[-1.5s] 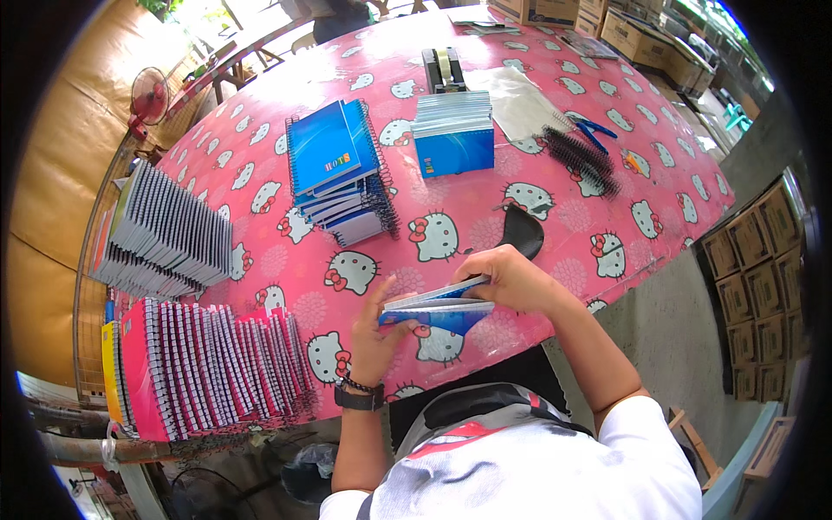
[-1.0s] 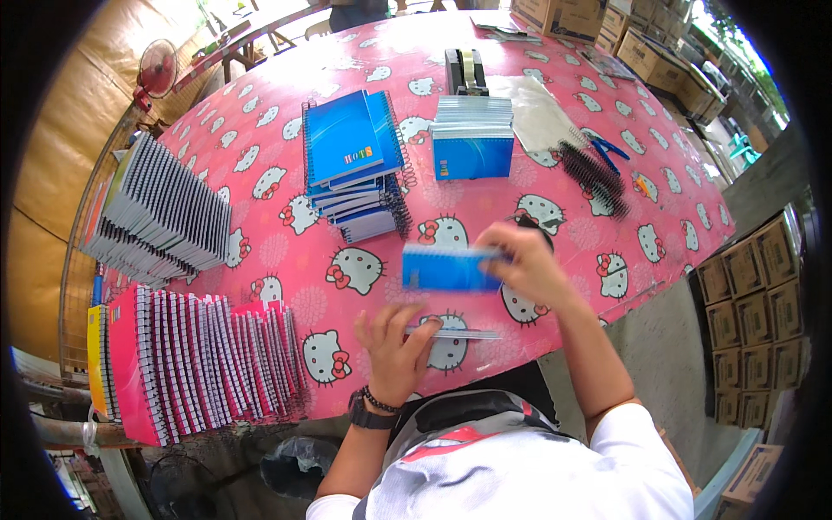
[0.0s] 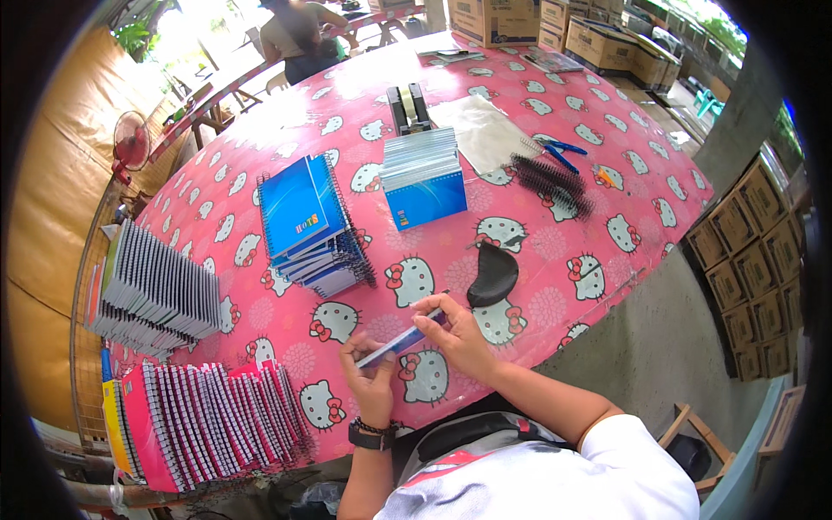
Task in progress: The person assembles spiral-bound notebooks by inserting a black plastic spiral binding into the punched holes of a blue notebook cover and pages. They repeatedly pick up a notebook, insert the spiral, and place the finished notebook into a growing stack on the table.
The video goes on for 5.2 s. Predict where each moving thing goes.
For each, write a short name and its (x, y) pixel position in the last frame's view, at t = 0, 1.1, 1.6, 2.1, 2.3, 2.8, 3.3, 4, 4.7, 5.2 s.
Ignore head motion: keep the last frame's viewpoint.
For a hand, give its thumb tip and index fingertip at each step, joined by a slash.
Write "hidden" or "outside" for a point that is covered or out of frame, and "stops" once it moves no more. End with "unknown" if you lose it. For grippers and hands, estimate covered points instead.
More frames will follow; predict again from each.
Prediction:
blue notebook: (399, 341) (395, 354) (400, 358) (394, 362) (396, 361) (402, 365) (403, 366) (410, 364) (418, 365) (431, 366)
black curved rubber pad: (493, 274) (493, 274) (493, 274) (493, 274) (493, 274) (493, 274) (491, 275) (466, 367) (448, 354) (413, 346)
black spiral coil: hidden hidden (481, 325) (471, 321) (484, 330) (482, 349) (492, 366) (484, 373) (432, 360) (444, 358)
left hand: (390, 353)/(361, 333) (410, 357)/(411, 341) (414, 362)/(422, 345) (414, 363)/(418, 348) (415, 362)/(420, 350) (440, 367)/(435, 347) (450, 373)/(441, 361) (428, 383)/(410, 372) (411, 370)/(381, 355) (415, 370)/(388, 356)
right hand: (417, 320)/(414, 306) (545, 164)/(536, 146) (470, 332)/(455, 320) (449, 333)/(437, 318) (463, 347)/(447, 334) (459, 360)/(437, 329) (499, 300)/(482, 259) (463, 379)/(446, 358) (448, 359)/(432, 347) (415, 349)/(411, 330)

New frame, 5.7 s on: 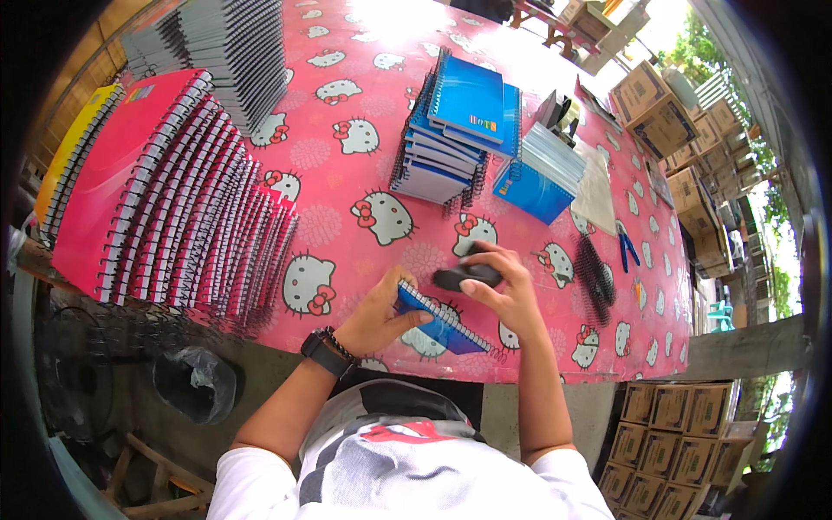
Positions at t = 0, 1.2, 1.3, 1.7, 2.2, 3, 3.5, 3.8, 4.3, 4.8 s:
blue notebook: (439, 321) (493, 254) (516, 150) (462, 94) stops
blue notebook: (532, 192) (532, 192) (532, 192) (532, 192) (526, 182) (434, 295) (437, 299) (436, 302) stops
black curved rubber pad: (471, 269) (504, 291) stops
black spiral coil: (446, 315) (518, 231) (552, 125) (498, 112) stops
black spiral coil: hidden hidden hidden hidden hidden hidden hidden hidden (573, 282) (516, 331)
left hand: (426, 318)/(412, 288) (473, 203)/(450, 186) (468, 79)/(448, 68) (487, 54)/(487, 38) (393, 231)/(380, 212) (406, 288)/(404, 268) (433, 298)/(437, 273) (435, 314)/(459, 312) (446, 326)/(467, 321) (447, 320)/(469, 313)
right hand: (461, 292)/(470, 262) (550, 280)/(571, 243) (590, 266)/(601, 241) (531, 262)/(532, 251) (537, 180)/(547, 171) (461, 301)/(461, 290) (459, 293)/(457, 278) (567, 286)/(566, 281) (574, 294)/(583, 281) (493, 335)/(500, 315)

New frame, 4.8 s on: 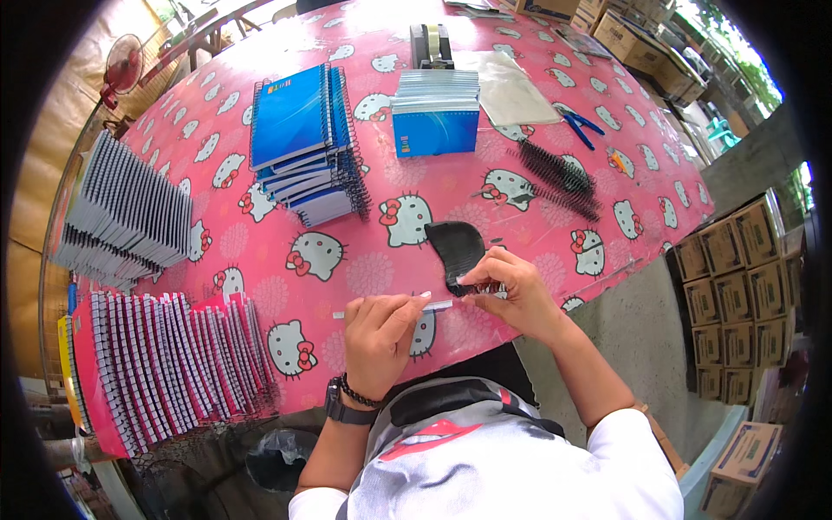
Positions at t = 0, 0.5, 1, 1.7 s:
blue notebook: (393, 309) (399, 300) (391, 307) (358, 327)
black spiral coil: (491, 287) (503, 275) (486, 297) (486, 333)
left hand: (414, 316)/(427, 299) (416, 312)/(424, 302) (421, 318)/(427, 300) (448, 331)/(446, 315)
right hand: (471, 303)/(464, 281) (471, 294)/(466, 287) (466, 313)/(451, 287) (477, 293)/(442, 251)

